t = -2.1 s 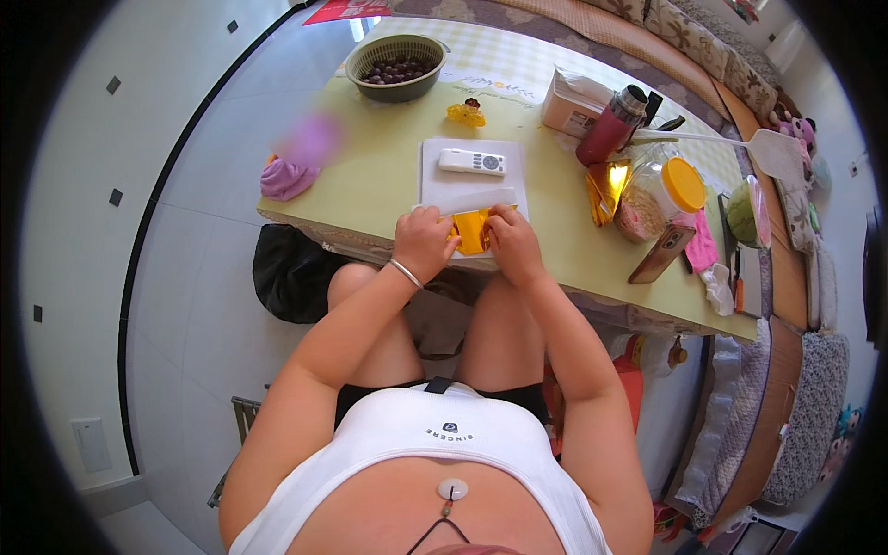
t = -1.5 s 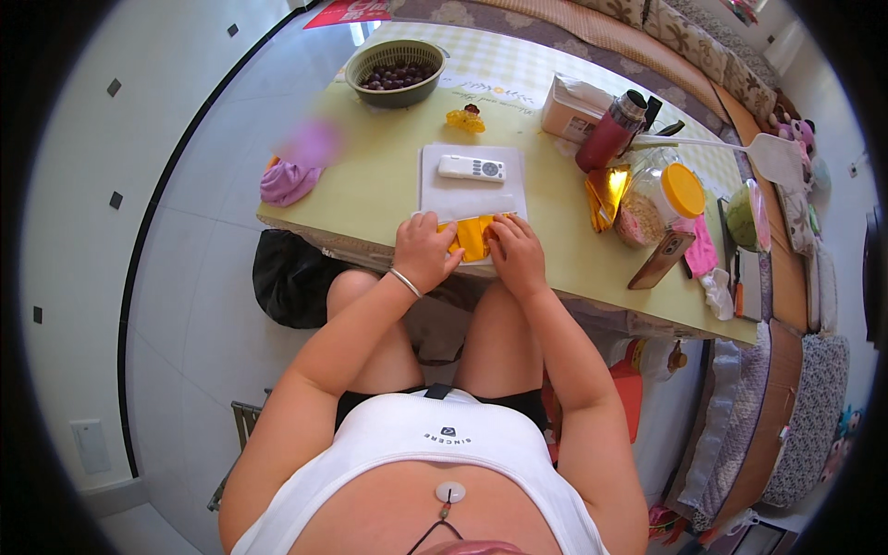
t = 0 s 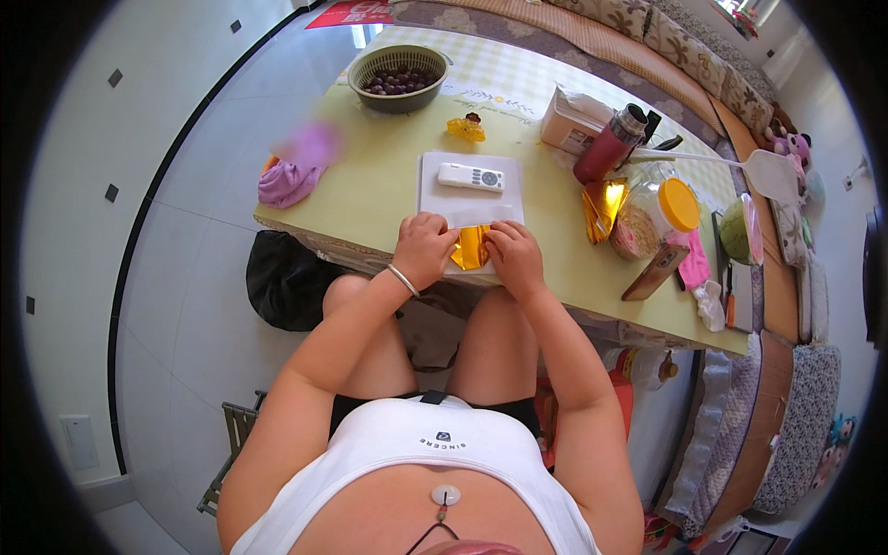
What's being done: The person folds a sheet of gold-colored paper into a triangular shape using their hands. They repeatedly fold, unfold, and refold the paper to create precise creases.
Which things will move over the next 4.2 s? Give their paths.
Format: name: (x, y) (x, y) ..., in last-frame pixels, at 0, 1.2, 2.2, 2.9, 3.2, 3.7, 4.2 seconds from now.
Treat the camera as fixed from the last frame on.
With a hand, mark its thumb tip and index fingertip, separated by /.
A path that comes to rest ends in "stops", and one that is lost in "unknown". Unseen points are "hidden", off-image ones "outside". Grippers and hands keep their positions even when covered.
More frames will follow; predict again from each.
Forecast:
left hand: (452, 250)/(453, 232) (434, 254)/(410, 219) (478, 293)/(487, 249) (469, 284)/(467, 240) (438, 267)/(441, 237) (422, 228)/(420, 220) (422, 228)/(416, 219)
right hand: (489, 242)/(489, 232) (463, 264)/(459, 242) (496, 247)/(486, 225) (468, 287)/(470, 235) (462, 293)/(450, 255) stops

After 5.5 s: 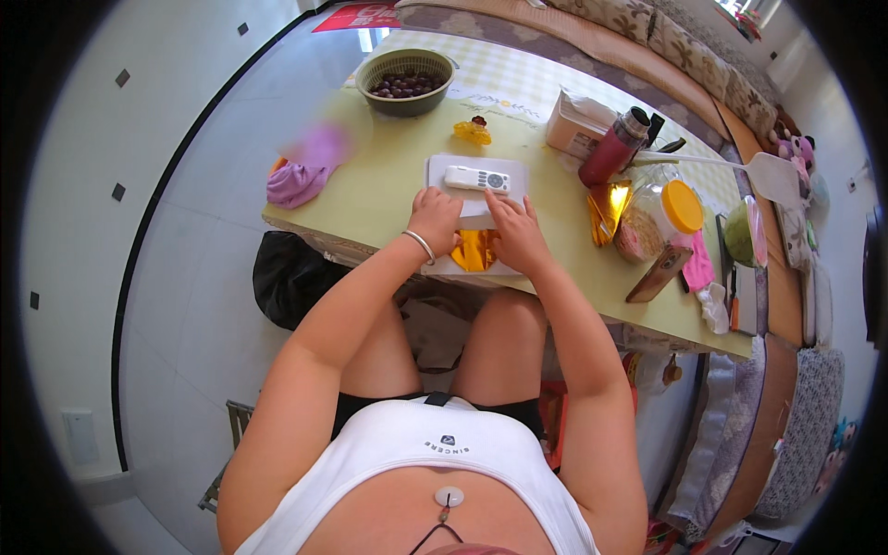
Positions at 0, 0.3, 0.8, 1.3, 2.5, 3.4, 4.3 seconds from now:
gold foil paper sheet: (475, 246) (477, 250) (474, 266) (474, 278) (460, 256) (496, 230) (606, 207)
left hand: (454, 237)/(457, 210) (462, 245)/(463, 233) (441, 286)/(438, 246) (433, 266)/(436, 257) (410, 251)/(414, 242) (436, 237)/(435, 237) (596, 212)/(594, 218)
right hand: (499, 232)/(487, 198) (484, 255)/(480, 225) (510, 275)/(511, 248) (515, 283)/(514, 271) (506, 269)/(505, 270) (538, 252)/(529, 258) (571, 261)/(571, 265)

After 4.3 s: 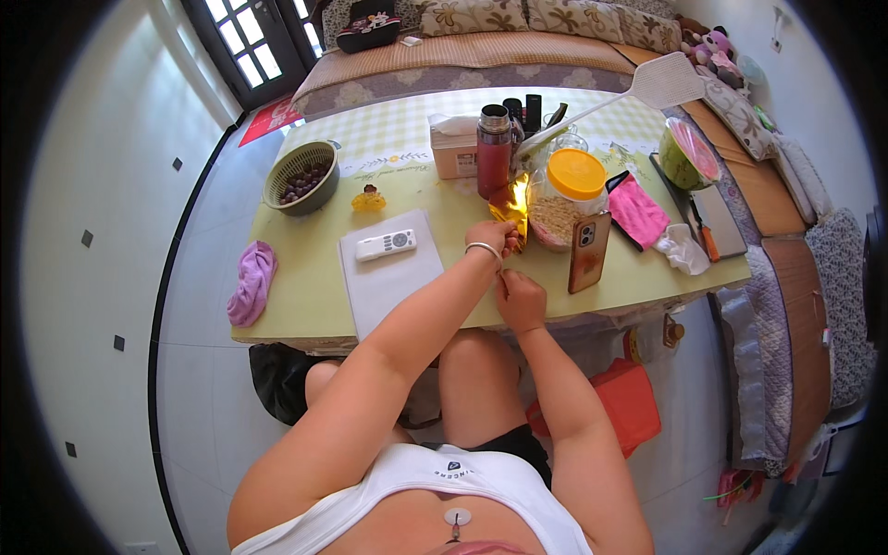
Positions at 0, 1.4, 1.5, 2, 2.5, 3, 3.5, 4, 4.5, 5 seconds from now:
white remote control: (386, 246) (386, 246) (386, 246) (383, 245) (380, 226) stops
left hand: (512, 219)/(512, 225) (406, 308)/(397, 290) (406, 308)/(396, 291) (409, 305)/(398, 291) (412, 318)/(393, 290) (389, 321)/(388, 317) (381, 309)/(378, 301) (366, 281)/(353, 267) (359, 276)/(356, 267) (362, 280)/(361, 274)
right hand: (501, 278)/(504, 282) (515, 271)/(521, 274) (516, 269)/(522, 271) (412, 251)/(402, 238) (398, 233)/(393, 218) (436, 278)/(437, 274) (453, 276)/(451, 273) (437, 253)/(442, 240) (438, 253)/(437, 237) (441, 260)/(438, 252)

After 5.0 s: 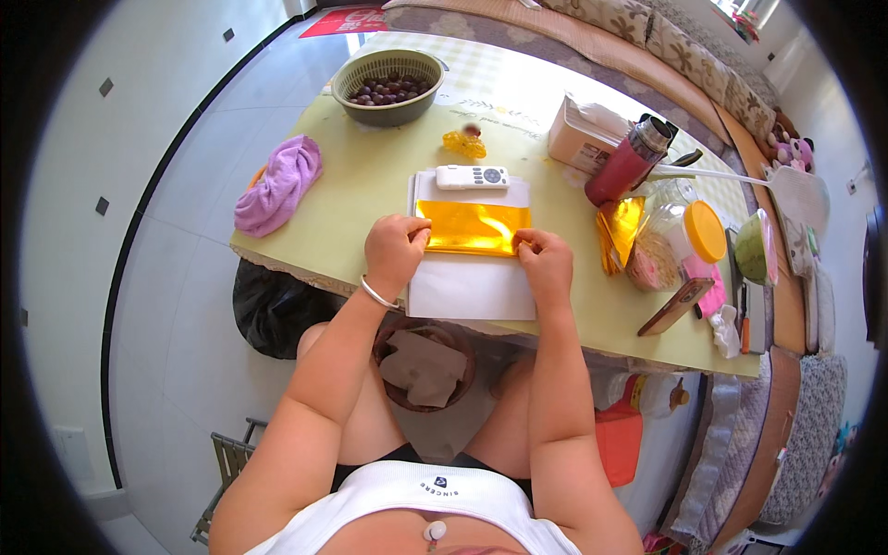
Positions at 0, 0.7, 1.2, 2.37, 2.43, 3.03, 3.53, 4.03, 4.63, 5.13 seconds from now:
gold foil paper sheet: (473, 228) (471, 231) (472, 232) (468, 232) (468, 232) (468, 225) (469, 233) (474, 243) stops
left hand: (424, 232)/(424, 224) (423, 235)/(423, 227) (436, 245)/(449, 235) (418, 253)/(410, 220) (414, 238)/(406, 207) (423, 216)/(419, 208) (420, 219)/(418, 220) (428, 239)/(418, 244) (426, 250)/(426, 237) (441, 258)/(474, 248)
right hand: (522, 245)/(520, 235) (521, 250)/(519, 242) (521, 251)/(520, 242) (494, 277)/(516, 243) (499, 266)/(516, 239) (517, 223)/(526, 204) (523, 222)/(522, 225) (527, 238)/(527, 247) (525, 247)/(532, 251) (476, 283)/(489, 243)

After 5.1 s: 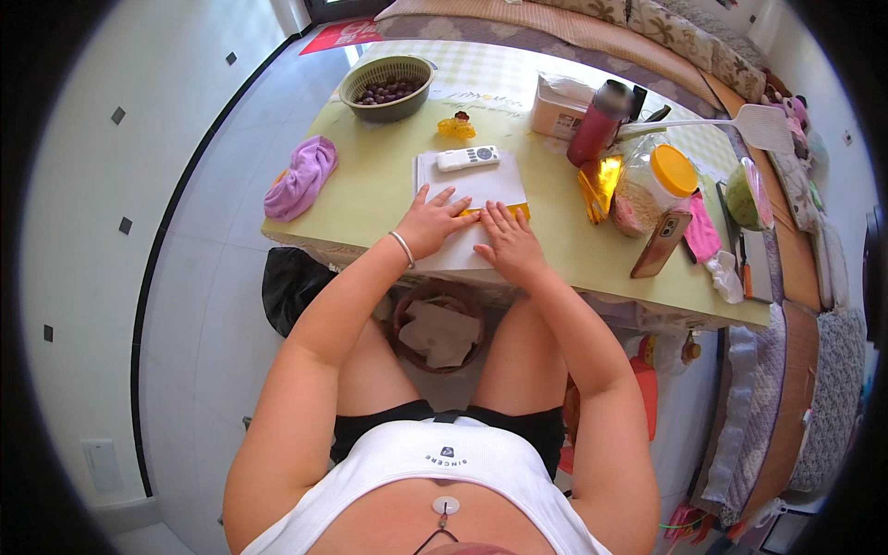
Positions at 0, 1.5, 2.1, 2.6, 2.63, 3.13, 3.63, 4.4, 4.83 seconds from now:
gold foil paper sheet: (477, 214) (471, 216) (485, 167) (489, 190) (487, 197) (472, 228) stops
left hand: (446, 224)/(474, 214) (460, 235)/(445, 218) (463, 165)/(460, 167) (445, 192)/(450, 187) (445, 194)/(452, 190) (465, 215)/(465, 198) (438, 255)/(436, 252) (438, 224)/(430, 209) (477, 285)/(472, 231)
right hand: (478, 244)/(487, 209) (494, 223)/(497, 217) (511, 183)/(531, 152) (503, 216)/(538, 162) (505, 217)/(540, 164) (493, 255)/(493, 252) (475, 262)/(474, 251) (499, 233)/(515, 229) (506, 224)/(519, 229)

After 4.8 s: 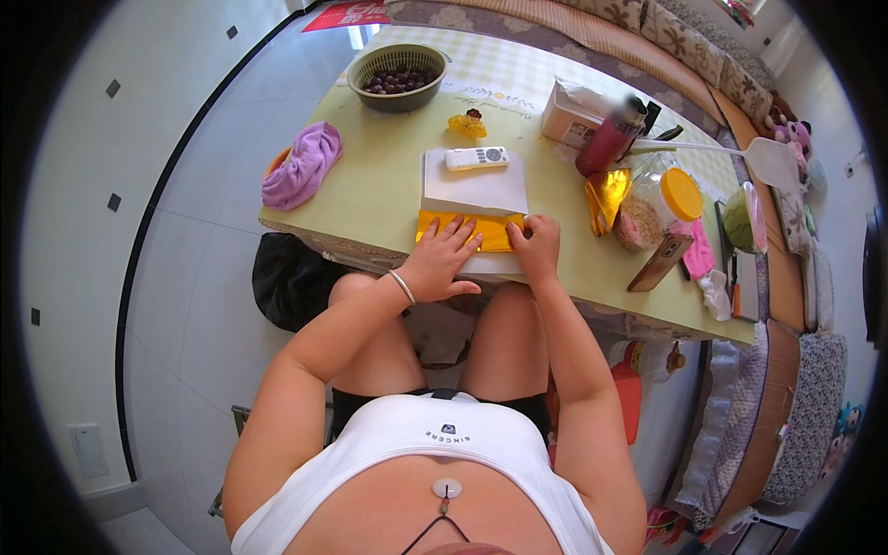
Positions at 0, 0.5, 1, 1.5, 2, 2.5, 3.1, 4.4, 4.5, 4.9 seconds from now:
gold foil paper sheet: (472, 230) (474, 230) (474, 230) (475, 219) (470, 213) (468, 203) (468, 202) (469, 227) stops
left hand: (479, 288)/(478, 233) (477, 287)/(479, 233) (462, 286)/(460, 228) (449, 244)/(452, 217) (476, 253)/(471, 243) (480, 232)/(471, 233) (476, 226)/(466, 233) (438, 246)/(441, 241) (442, 238)/(445, 229) (442, 231)/(439, 213)
right hand: (510, 227)/(523, 234) (513, 226)/(527, 218) (486, 269)/(507, 225) (498, 262)/(504, 241) (499, 253)/(500, 243) (503, 235)/(507, 216) (473, 275)/(487, 224) (474, 251)/(483, 248) (468, 248)/(479, 247) (466, 248)/(478, 252)

